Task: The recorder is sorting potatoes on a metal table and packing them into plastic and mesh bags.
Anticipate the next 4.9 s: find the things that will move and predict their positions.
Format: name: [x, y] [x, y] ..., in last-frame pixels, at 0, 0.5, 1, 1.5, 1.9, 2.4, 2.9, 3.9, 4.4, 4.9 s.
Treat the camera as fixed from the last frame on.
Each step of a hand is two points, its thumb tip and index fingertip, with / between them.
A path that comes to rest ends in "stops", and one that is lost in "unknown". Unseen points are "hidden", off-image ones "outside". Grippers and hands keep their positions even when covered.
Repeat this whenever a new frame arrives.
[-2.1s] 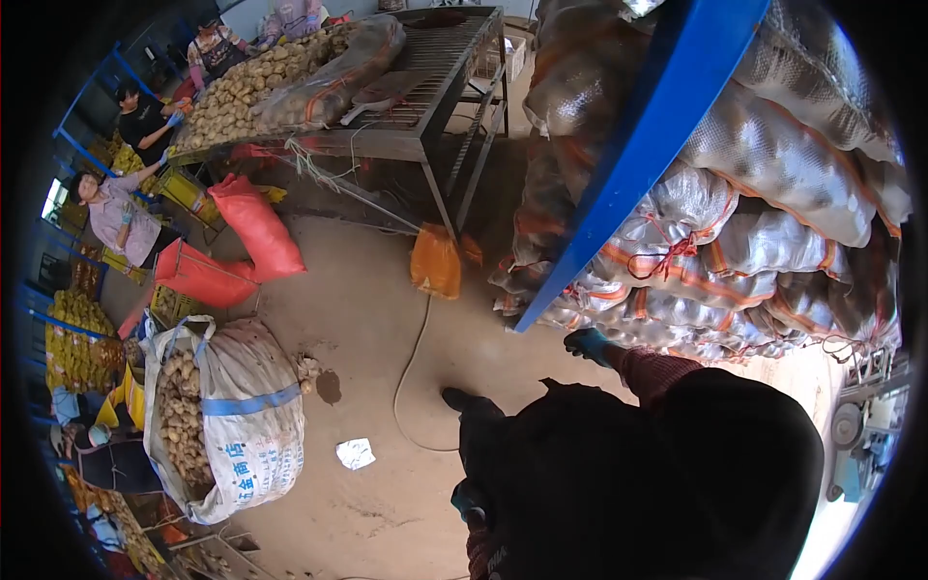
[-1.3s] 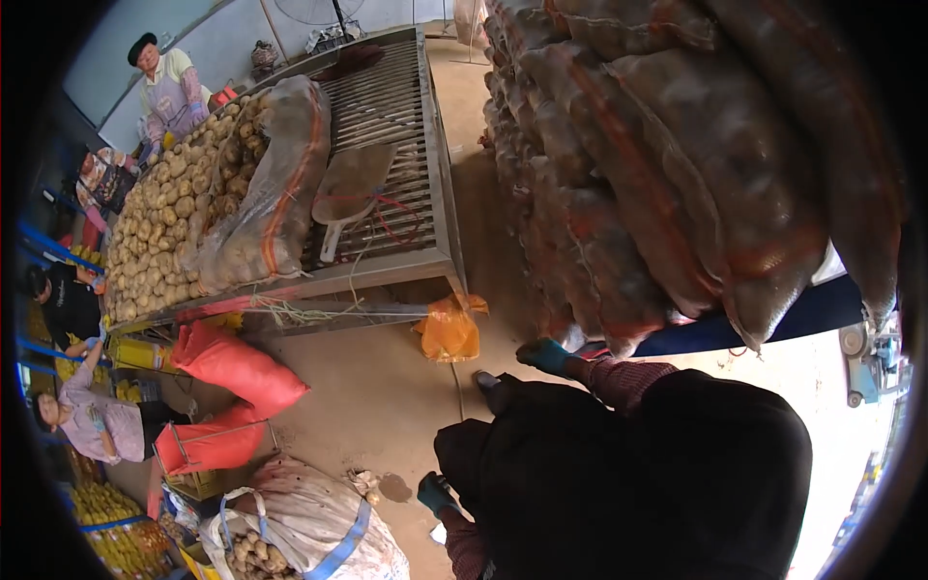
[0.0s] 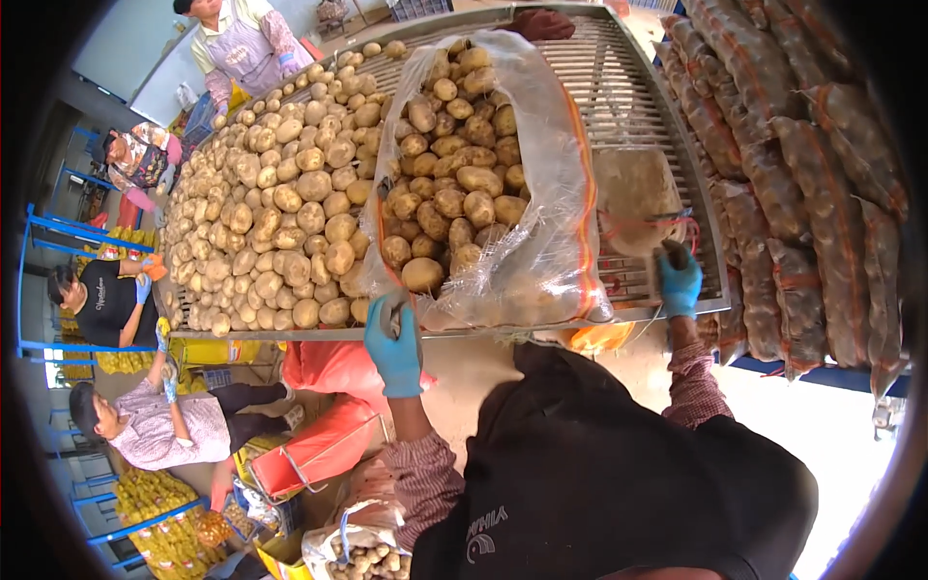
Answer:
left hand: [407, 308]/[401, 294] [436, 298]/[434, 257] [419, 275]/[411, 237] [306, 163]/[290, 146] [527, 190]/[534, 175] [523, 198]/[542, 189] [383, 141]/[387, 118] [369, 141]/[371, 129] [514, 142]/[516, 119] [516, 142]/[523, 120]
right hand: [659, 251]/[664, 241] [544, 220]/[545, 196] [544, 178]/[530, 143] [575, 184]/[559, 143] [564, 175]/[550, 137] [554, 174]/[548, 142] [557, 182]/[550, 148] [561, 183]/[566, 152] stops

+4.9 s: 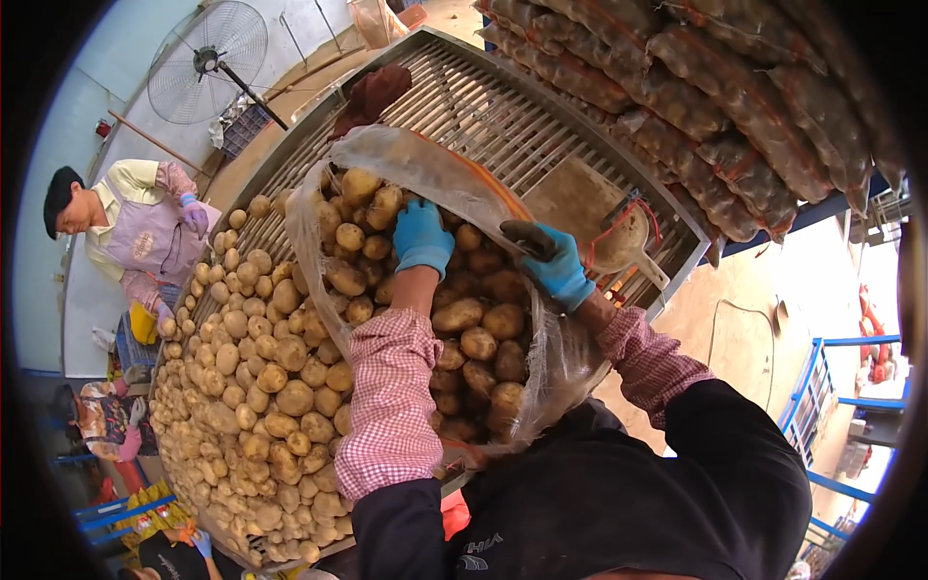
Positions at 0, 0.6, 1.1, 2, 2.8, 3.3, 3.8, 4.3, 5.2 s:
large yellow-brown potato: [360, 186] [360, 186] [360, 186] [360, 186] [334, 149] [321, 128] hidden hidden hidden
pale oblong potato: hidden hidden hidden hidden hidden [338, 217] [338, 217] [330, 250] hidden
left hand: [441, 235]/[432, 207] [504, 237]/[494, 209] [502, 237]/[499, 222] [275, 410]/[253, 403] [329, 233]/[309, 233] [298, 230]/[301, 234] [303, 240]/[308, 242] [297, 241]/[300, 238] [312, 249]/[314, 249]
right hand: [523, 261]/[508, 226] [523, 255]/[512, 224] [523, 256]/[512, 225] [524, 253]/[508, 219] [383, 189]/[353, 181] [311, 135]/[318, 121] [293, 220]/[297, 213] [340, 254]/[322, 234] [341, 227]/[317, 213]

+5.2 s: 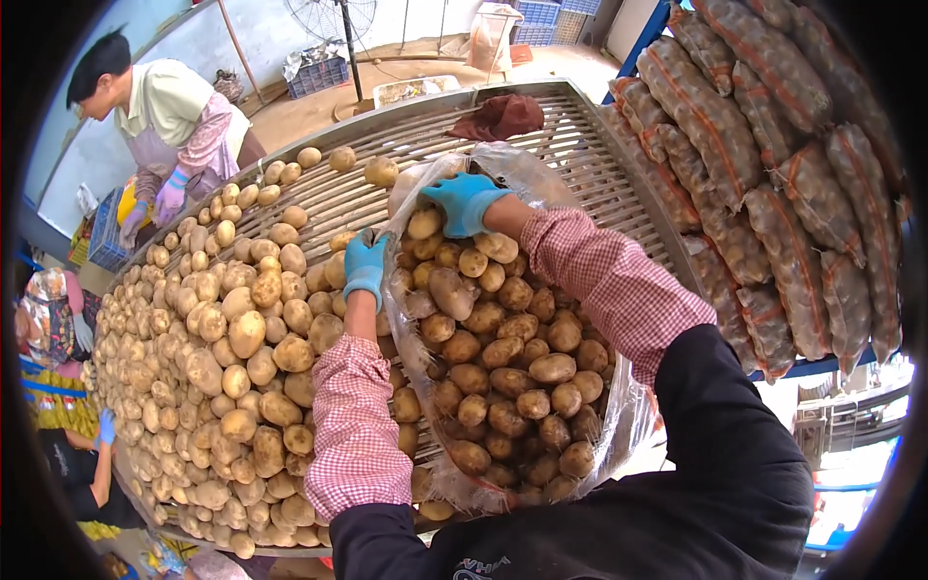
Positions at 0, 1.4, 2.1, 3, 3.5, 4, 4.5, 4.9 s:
left hand: [388, 232]/[385, 233] [383, 255]/[384, 255] [390, 262]/[384, 252] [393, 274]/[391, 262] [381, 272]/[382, 264] stops
right hand: [446, 229]/[423, 201] [433, 253]/[421, 216] [423, 254]/[425, 240] [469, 246]/[451, 223] [440, 261]/[439, 248] [445, 266]/[439, 241] [438, 264]/[437, 233] [440, 240]/[428, 232]

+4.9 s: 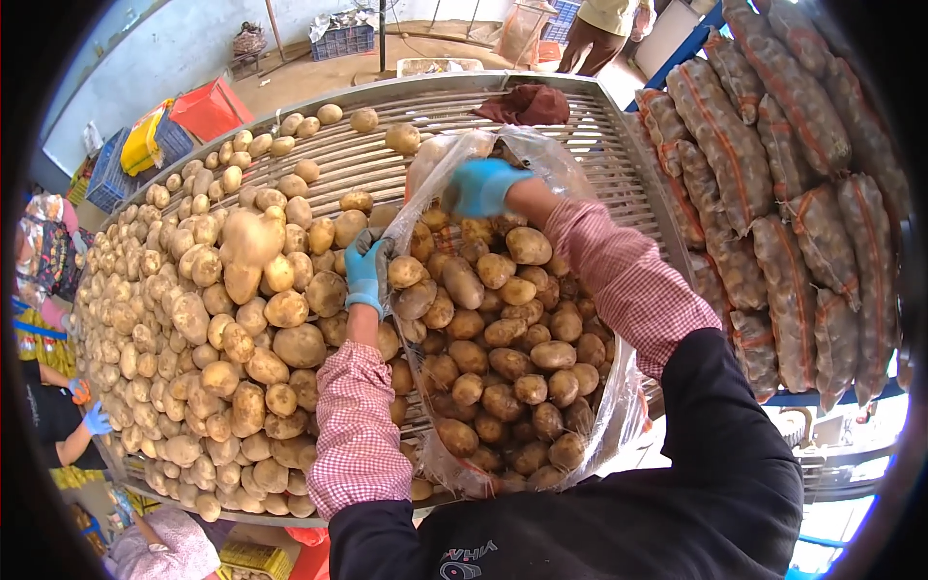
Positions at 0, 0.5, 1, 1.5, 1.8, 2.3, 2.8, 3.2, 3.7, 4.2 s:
right hand: [456, 212]/[444, 203] [437, 241]/[426, 222] [429, 267]/[425, 250] [376, 256]/[357, 214] [415, 260]/[405, 233] [440, 234]/[429, 228] [428, 258]/[418, 234] [451, 246]/[427, 220] [461, 278]/[443, 251] [464, 215]/[451, 207]

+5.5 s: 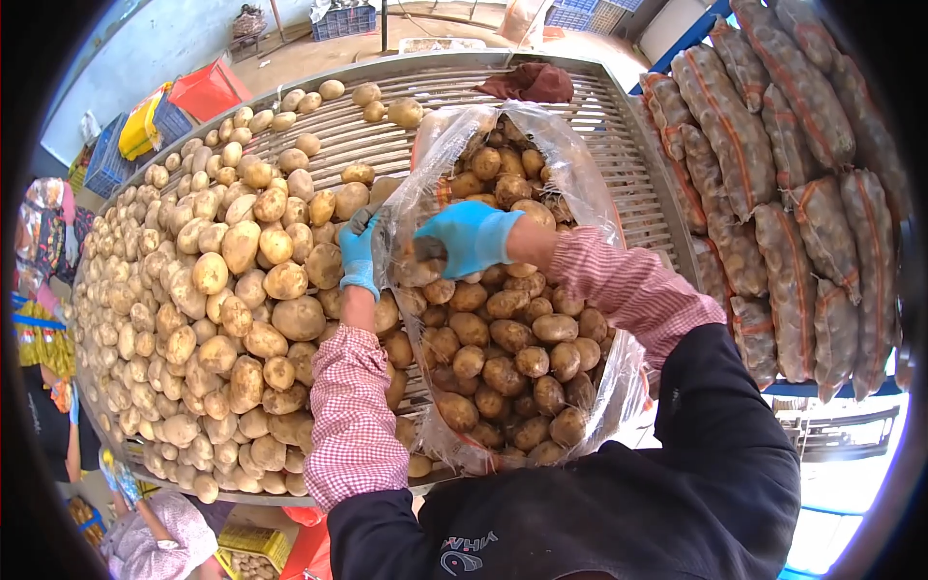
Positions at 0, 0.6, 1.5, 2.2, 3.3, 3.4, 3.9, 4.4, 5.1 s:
large pale potato: hidden hidden hidden hidden [377, 227] [360, 232] [218, 307] hidden hidden
left hand: [380, 213]/[382, 202] [385, 210]/[387, 203] [398, 236]/[404, 226] [437, 294]/[426, 255] [376, 243]/[369, 218] [357, 248]/[351, 223] [239, 319]/[199, 286] [418, 295]/[396, 280] [380, 286]/[369, 285]
right hand: [443, 278]/[423, 259] [458, 320]/[441, 307] [438, 223]/[420, 209] [468, 265]/[451, 242] [457, 238]/[446, 229] [438, 243]/[432, 230] [454, 241]/[433, 220] [454, 279]/[441, 268] [437, 301]/[392, 276]

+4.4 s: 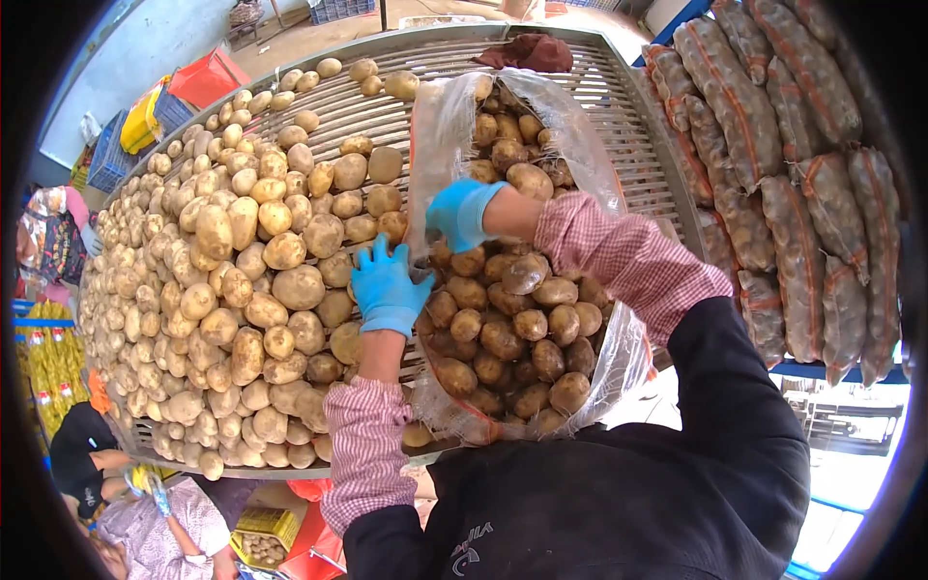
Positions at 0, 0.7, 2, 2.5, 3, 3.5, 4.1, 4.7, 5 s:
tan potato: hidden hidden [514, 165] [314, 220] hidden hidden hidden hidden hidden
oval brown potato: hidden hidden hidden [382, 281] [295, 285] hidden hidden hidden hidden
left hand: [416, 261]/[395, 246] [380, 255]/[369, 255] [382, 256]/[371, 251] [396, 295]/[377, 264] [306, 287]/[280, 270] [417, 333]/[401, 301] [427, 329]/[417, 310] [432, 375]/[423, 356] [441, 387]/[424, 358]
right hand: [452, 244]/[439, 234] [437, 268]/[392, 244] [514, 195]/[520, 150] [313, 205]/[321, 182] [427, 311]/[417, 301] [429, 333]/[426, 305] [428, 277]/[419, 268] [395, 281]/[374, 259] [450, 360]/[418, 343]

